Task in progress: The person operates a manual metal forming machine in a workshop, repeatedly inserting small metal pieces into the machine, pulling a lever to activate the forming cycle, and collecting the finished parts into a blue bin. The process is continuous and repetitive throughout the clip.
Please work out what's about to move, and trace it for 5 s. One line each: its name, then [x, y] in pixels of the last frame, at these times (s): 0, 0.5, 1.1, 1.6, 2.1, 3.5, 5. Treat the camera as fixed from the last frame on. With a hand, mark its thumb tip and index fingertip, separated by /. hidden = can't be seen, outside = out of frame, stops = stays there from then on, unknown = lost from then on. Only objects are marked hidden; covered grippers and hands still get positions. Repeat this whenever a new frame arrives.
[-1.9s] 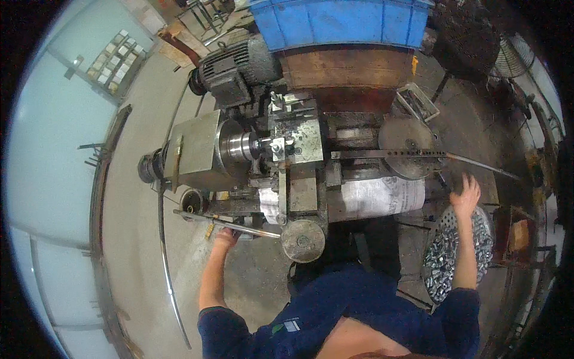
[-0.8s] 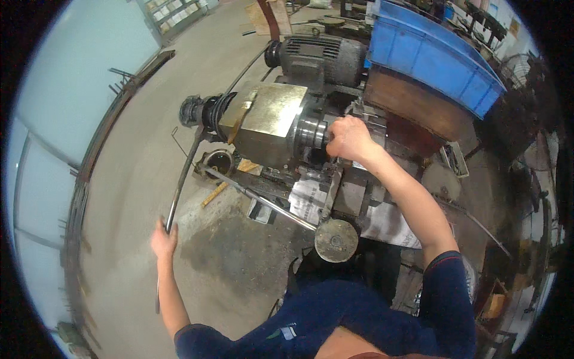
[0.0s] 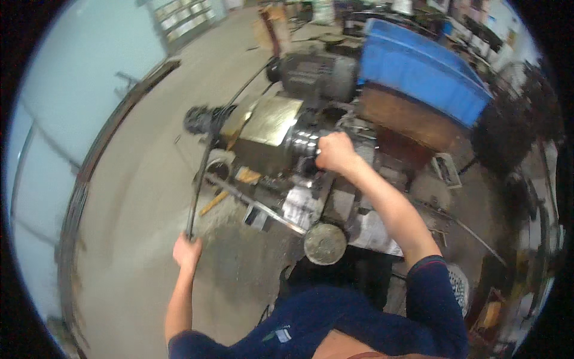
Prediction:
long bent steel lever: [196, 193] [199, 176] [220, 179] [220, 179] [220, 179] [220, 179] [168, 187]
small metal sleeve: hidden hidden hidden hidden [430, 283] [343, 222] [322, 144]
left hand: [197, 242]/[187, 237] [199, 223]/[187, 218] [273, 197]/[269, 193] [267, 193]/[264, 190] [269, 192]/[264, 189] [352, 226]/[343, 224] [147, 223]/[146, 219]
right hand: [324, 158]/[326, 153] [440, 68]/[441, 48] [456, 271]/[457, 265] [430, 288]/[431, 283] [429, 289]/[431, 285] [356, 253]/[357, 236] [322, 148]/[325, 145]

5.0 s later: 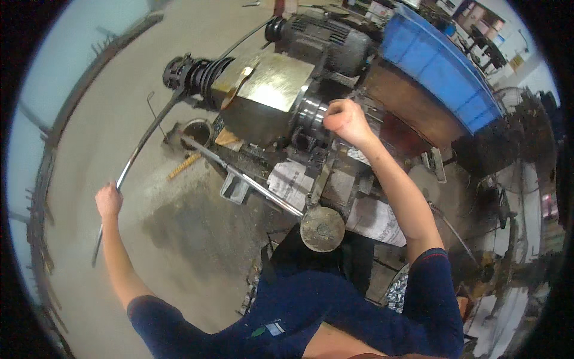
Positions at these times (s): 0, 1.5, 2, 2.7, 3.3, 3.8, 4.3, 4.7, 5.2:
long bent steel lever: [139, 148] [157, 147] [157, 147] [157, 147] [157, 147] [157, 147] [144, 145] [176, 153] [186, 139]
steel feed lever on perforated disc: [457, 235] [423, 274] [419, 273] [461, 235] stops
steel cross-slide lever with round hub: [251, 182] [238, 183] [233, 181] [240, 183] stops
small metal sleeve: [326, 117] [321, 123] [321, 123] [321, 123] [321, 123] [321, 123] [324, 121] [384, 85] [463, 45]
left hand: [114, 192]/[112, 187] [207, 147]/[205, 146] [205, 149]/[203, 151] [212, 183]/[204, 178] [227, 192]/[216, 186] [147, 173]/[142, 163] [126, 185]/[121, 187] [175, 208]/[160, 203] [173, 205]/[159, 201]
right hand: [332, 122]/[334, 119] [417, 278]/[424, 274] [412, 280]/[421, 275] [423, 240]/[440, 228] [425, 245]/[429, 234] [366, 146]/[363, 127] [325, 132]/[325, 127] [322, 135]/[324, 127] [456, 78]/[458, 58]

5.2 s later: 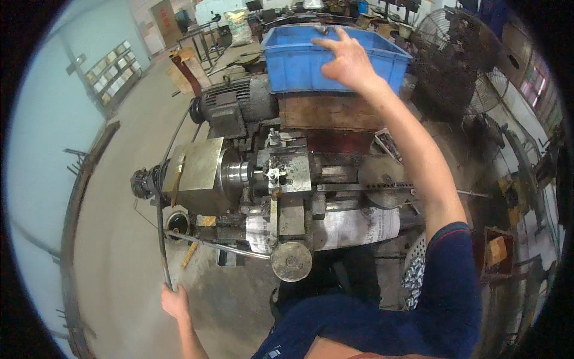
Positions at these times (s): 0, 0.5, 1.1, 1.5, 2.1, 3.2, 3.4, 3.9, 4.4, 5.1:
long bent steel lever: [161, 235] [174, 235] [210, 231] [210, 231] [210, 231] [210, 231] [210, 231] [210, 231] [161, 248] [144, 245]
small metal sleeve: hidden hidden hidden hidden [417, 250] [319, 230] [304, 229] [275, 224] [256, 175] [255, 170]
left hand: [179, 286]/[167, 286] [179, 279]/[168, 268] [245, 233]/[244, 229] [246, 234]/[244, 228] [251, 230]/[250, 225] [316, 229]/[315, 226] [304, 227]/[304, 225] [250, 251]/[251, 233] [183, 300]/[174, 296] [140, 293]/[139, 292]
right hand: [326, 67]/[318, 48] [413, 148]/[409, 131] [419, 273]/[418, 265] [420, 269]/[420, 260] [415, 257]/[417, 249] [337, 255]/[321, 243] [327, 251]/[311, 240] [294, 229]/[284, 225] [263, 183]/[263, 178] [262, 179]/[264, 175]

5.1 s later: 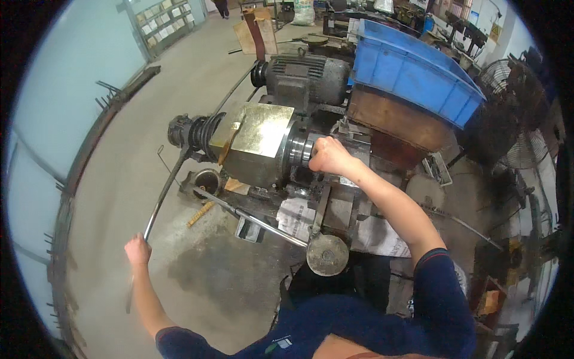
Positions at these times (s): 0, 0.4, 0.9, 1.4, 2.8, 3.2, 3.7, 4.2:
long bent steel lever: [163, 196] [173, 208] stops
steel feed lever on perforated disc: [475, 232] [475, 232] [474, 232] [448, 271] [474, 229] stops
steel cross-slide lever with round hub: [256, 221] [256, 221] [256, 221] [241, 226] [253, 223] stops
left hand: [142, 244]/[141, 242] [208, 228]/[201, 219] [229, 227]/[223, 223] [216, 197]/[213, 197] [247, 229]/[237, 231] [240, 235]/[231, 228] [245, 233]/[235, 227] [247, 231]/[241, 226]
right hand: [318, 164]/[320, 159] [414, 186]/[414, 179] [465, 235]/[469, 226] [443, 276]/[450, 270] [426, 267]/[431, 258] [439, 228]/[441, 216] [387, 191]/[380, 174] [401, 199]/[395, 183]

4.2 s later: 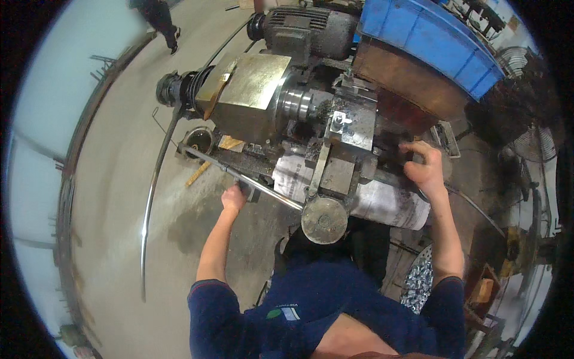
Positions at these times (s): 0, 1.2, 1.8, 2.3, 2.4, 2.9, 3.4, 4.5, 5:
long bent steel lever: [153, 180] [179, 161] [182, 149] [189, 130] [179, 132] [185, 156] [179, 167] [149, 160] [160, 164]
small metal sleeve: [317, 109] [341, 115] hidden hidden hidden hidden hidden hidden hidden
small metal sleeve: hidden hidden hidden hidden hidden hidden [358, 126] [321, 106] [305, 112]
left hand: [245, 189]/[239, 185] [182, 212]/[175, 213] [175, 193]/[174, 192] [168, 189]/[171, 190] [163, 183]/[167, 185] [178, 192]/[179, 191] [182, 200]/[175, 197] [132, 210]/[131, 210] [233, 196]/[228, 191]
right hand: [411, 165]/[405, 147] [354, 122]/[351, 108] [476, 121]/[478, 101] [428, 274]/[430, 272] [424, 272]/[427, 269] [432, 265]/[435, 263] [381, 156]/[371, 142] [315, 104]/[322, 104] [450, 171]/[449, 165]

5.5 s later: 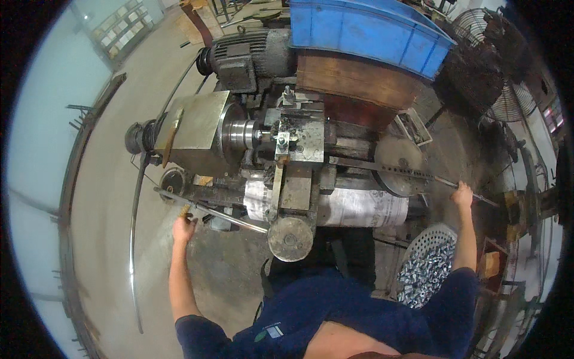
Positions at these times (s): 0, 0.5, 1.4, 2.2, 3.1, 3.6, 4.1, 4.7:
long bent steel lever: [135, 211] [135, 211] [135, 211] [135, 211] [133, 206] [153, 203] [154, 194] [145, 183]
steel feed lever on perforated disc: [465, 190] [435, 244] [464, 186] stops
left hand: [195, 219]/[189, 215] [184, 194]/[183, 194] [179, 194]/[185, 198] [219, 225]/[210, 220] [135, 246]/[130, 250] [169, 256]/[164, 255] [165, 242]/[165, 239] [152, 238]/[156, 234]
right hand: [454, 192]/[459, 184] [427, 247]/[434, 242] [446, 191]/[459, 175] [426, 191]/[427, 177] [263, 150]/[263, 141] [285, 139]/[287, 133] [376, 76]/[368, 47] [432, 260]/[435, 255]

